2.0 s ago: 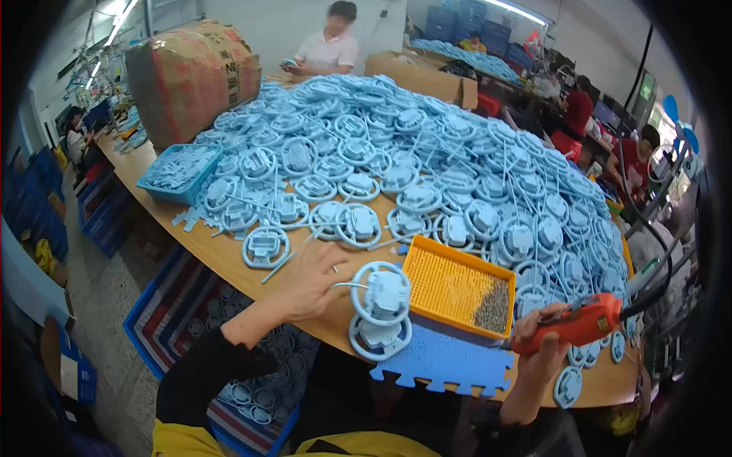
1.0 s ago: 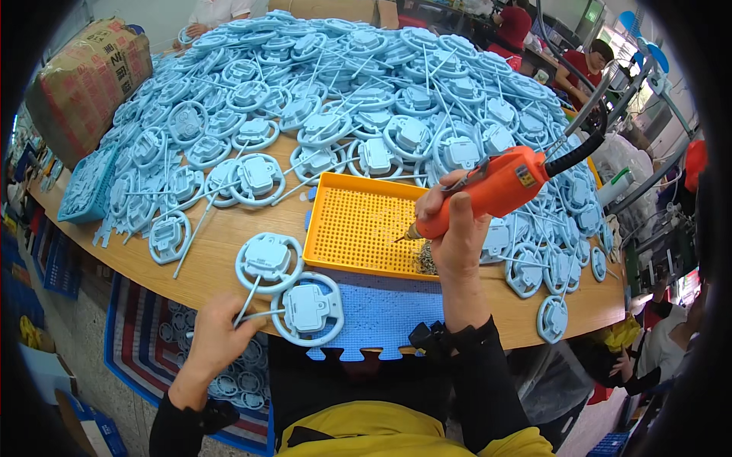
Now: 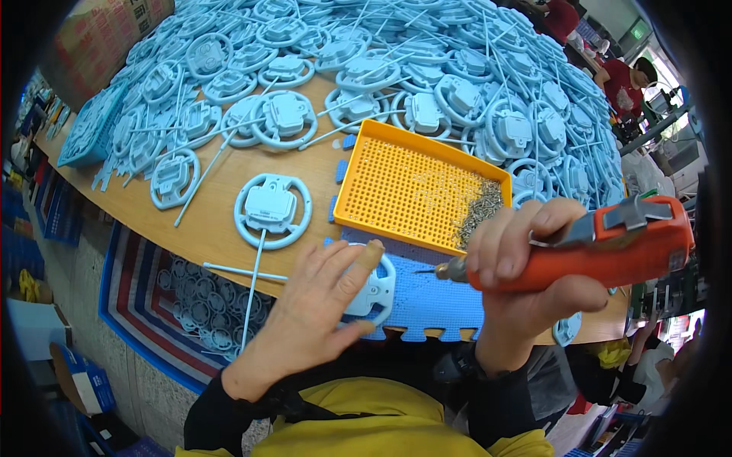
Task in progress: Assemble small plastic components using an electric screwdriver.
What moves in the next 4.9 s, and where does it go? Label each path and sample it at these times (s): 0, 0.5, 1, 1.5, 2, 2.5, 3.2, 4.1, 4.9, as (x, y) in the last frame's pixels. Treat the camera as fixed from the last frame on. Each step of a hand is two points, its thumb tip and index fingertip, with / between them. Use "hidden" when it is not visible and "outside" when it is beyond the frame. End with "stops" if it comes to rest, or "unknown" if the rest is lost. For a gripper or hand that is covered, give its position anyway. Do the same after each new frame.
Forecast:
orange electric screwdriver: (583, 251) (552, 273) (612, 284) (625, 291) (612, 304) (593, 287) (543, 266) (621, 357) (632, 293)
light blue toy steering wheel: (272, 209) (272, 209) (276, 212) (330, 272) (435, 301) (432, 300) (323, 316) hidden hidden
light blue toy steering wheel: (567, 328) (567, 328) (567, 328) (567, 328) (567, 328) (567, 328) (567, 328) (566, 322) (364, 300)
left hand: (363, 319)/(380, 246) (373, 314)/(372, 231) (287, 249)/(278, 172) (336, 321)/(352, 218) (433, 338)/(450, 263) (432, 333)/(440, 268) (339, 334)/(344, 279) (543, 333)/(575, 322) (380, 337)/(387, 280)
right hand: (614, 313)/(539, 209) (567, 349)/(483, 231) (604, 329)/(570, 253) (623, 323)/(592, 261) (608, 348)/(579, 268) (577, 330)/(548, 256) (498, 345)/(539, 259) (611, 372)/(626, 352) (623, 314)/(602, 258)

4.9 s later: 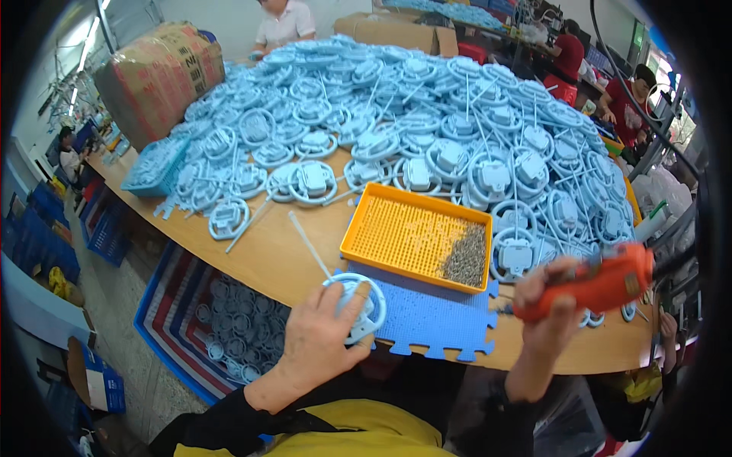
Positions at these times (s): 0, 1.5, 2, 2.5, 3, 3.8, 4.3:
orange electric screwdriver: (586, 286) (464, 222) (423, 254) (479, 199) (472, 193) (459, 243) (440, 253)
light blue toy steering wheel: (352, 306) (371, 295) (369, 297) (309, 270) stops
light blue toy steering wheel: (312, 181) (312, 181) (312, 181) (312, 181) (313, 180) (370, 301) (371, 303)
left hand: (366, 341)/(368, 290) (379, 321)/(372, 256) (382, 322)/(372, 254) (309, 292)/(301, 229) (307, 191)/(312, 152) (366, 325)/(372, 266) (367, 327)/(374, 265)
right hand: (568, 303)/(553, 263) (491, 251)/(446, 205) (393, 290)/(403, 245) (468, 204)/(458, 187) (455, 195)/(453, 187) (486, 280)/(439, 227) (408, 286)/(411, 245)

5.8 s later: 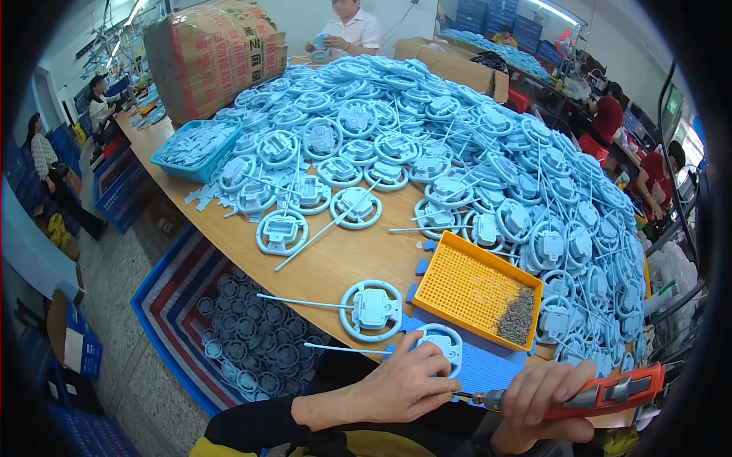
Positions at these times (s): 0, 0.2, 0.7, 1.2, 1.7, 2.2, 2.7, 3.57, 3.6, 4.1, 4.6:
orange electric screwdriver: (589, 395) (583, 395) (551, 345) (546, 330) (541, 321) (566, 306) (568, 314) (557, 313) (558, 314) (554, 314) (574, 323)
light blue toy steering wheel: (435, 351) (435, 353) (437, 349) (439, 347) (432, 348) (281, 335) hidden hidden hidden hidden hidden
light blue toy steering wheel: (356, 207) (356, 207) (356, 207) (356, 207) (356, 207) (356, 207) (362, 214) (376, 240) (376, 240) (381, 233) (426, 288)
light blue toy steering wheel: (309, 193) (309, 193) (309, 193) (309, 193) (309, 193) (309, 193) (309, 193) (291, 200) (292, 199) (283, 204) (283, 204)
left hand: (447, 396)/(458, 386) (448, 398)/(458, 388) (441, 377)/(459, 316) (438, 374)/(463, 314) (436, 375)/(461, 317) (300, 357)/(311, 299) (382, 236)/(383, 201) (311, 209)/(308, 178) (314, 206)/(310, 176) (386, 256)/(390, 212) (419, 321)/(446, 265)
right hand: (585, 433)/(563, 390) (576, 432)/(553, 390) (555, 394)/(525, 329) (542, 382)/(512, 322) (549, 356)/(509, 312) (573, 336)/(541, 296) (562, 341)/(537, 300) (552, 340)/(530, 303) (552, 340)/(529, 303) (552, 340)/(527, 299) (574, 345)/(551, 307)

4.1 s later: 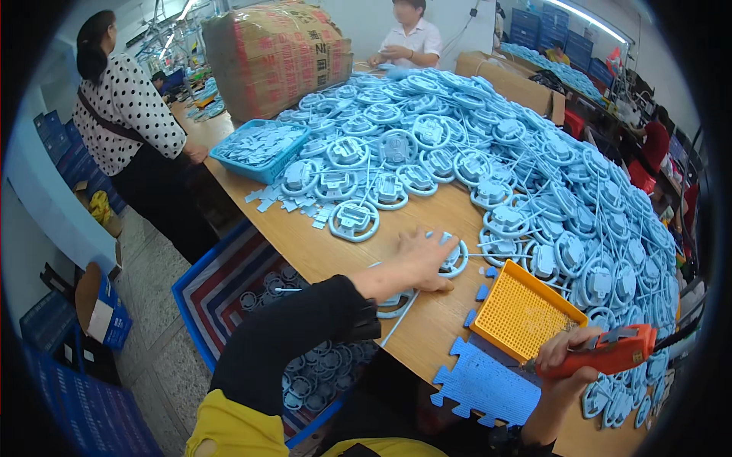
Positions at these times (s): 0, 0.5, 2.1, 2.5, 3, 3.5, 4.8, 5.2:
orange electric screwdriver: (598, 353) (612, 362) (612, 372) (616, 380) (619, 369) (609, 339) (606, 347) (588, 359)
light blue toy steering wheel: (441, 254) (483, 314) (474, 380) (474, 380) (474, 380) (474, 380) (480, 377) (480, 376)
light blue toy steering wheel: (389, 297) (389, 297) (389, 297) (389, 297) (383, 288) (401, 304) (432, 324) (432, 324)
light blue toy steering wheel: (353, 219) (353, 219) (353, 219) (361, 215) (369, 226) stops
left hand: (446, 278)/(454, 235) (474, 347)/(507, 296) (365, 197)/(333, 158) (373, 231)/(381, 200) (396, 317)/(405, 260) (407, 319)/(416, 267) (479, 398)/(496, 340) (479, 400)/(498, 341)
right hand: (593, 378)/(577, 336) (609, 384)/(595, 345) (604, 389)/(597, 359) (604, 406)/(599, 361) (613, 395)/(602, 349) (605, 356)/(588, 319) (617, 373)/(585, 324) (581, 390)/(555, 346)

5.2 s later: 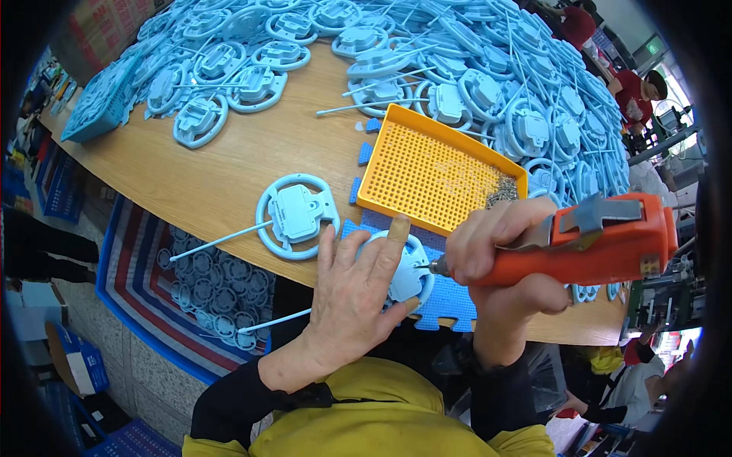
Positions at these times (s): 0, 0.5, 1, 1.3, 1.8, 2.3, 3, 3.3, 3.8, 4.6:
orange electric screwdriver: (572, 246) (588, 202) (559, 151) (557, 149) (583, 160) (566, 156) (582, 164) (592, 233) (555, 234) (578, 288)
light blue toy steering wheel: (397, 270) (370, 298) hidden hidden hidden hidden hidden hidden hidden hidden
light blue toy steering wheel: (297, 216) (297, 216) (301, 213) (317, 231) (390, 260) (390, 261) (391, 261) (391, 264) (407, 274) (145, 412)
left hand: (407, 301)/(402, 217) (371, 333)/(363, 253) (304, 258)/(288, 182) (316, 264)/(303, 182) (394, 290)/(400, 207) (393, 290)/(399, 206) (394, 290)/(398, 207) (395, 290)/(400, 208) (408, 285)/(410, 215) (215, 407)/(143, 345)
right hand: (575, 316)/(499, 218) (586, 241)/(517, 176) (559, 153)/(520, 130) (556, 150)/(520, 132) (588, 172)/(547, 135) (565, 160)/(528, 133) (587, 171)/(542, 138) (626, 289)/(543, 190) (516, 265)/(503, 217) (601, 324)/(566, 248)

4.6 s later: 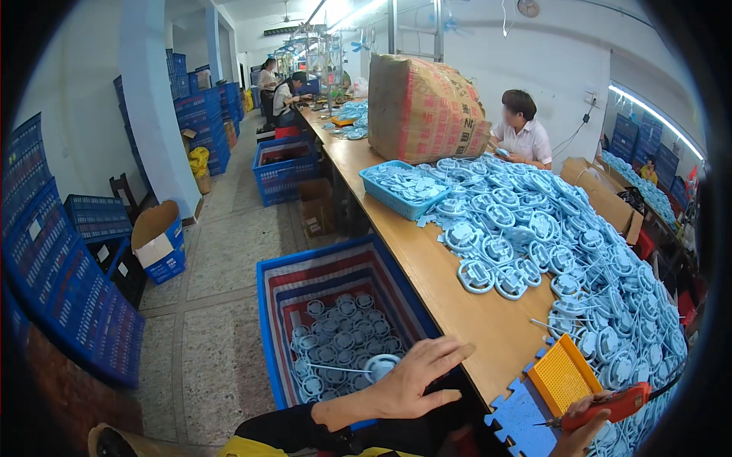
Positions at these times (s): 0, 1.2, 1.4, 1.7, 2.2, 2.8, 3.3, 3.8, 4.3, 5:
orange electric screwdriver: (606, 408) (595, 421) (606, 411) (630, 388) (626, 386) (623, 379) (620, 378) (621, 363) (623, 365) (631, 371)
light blue toy steering wheel: (575, 307) (575, 307) (575, 307) (575, 307) (573, 316) (534, 328) (507, 389) (519, 395) (527, 401) (532, 397)
right hand: (612, 419)/(607, 396) (592, 431)/(583, 410) (601, 420)/(592, 399) (619, 387)/(618, 377) (617, 380)/(617, 374) (614, 370)/(616, 366) (614, 371)/(614, 367) (612, 355)/(611, 351) (613, 357)/(613, 356) (627, 371)/(623, 360)

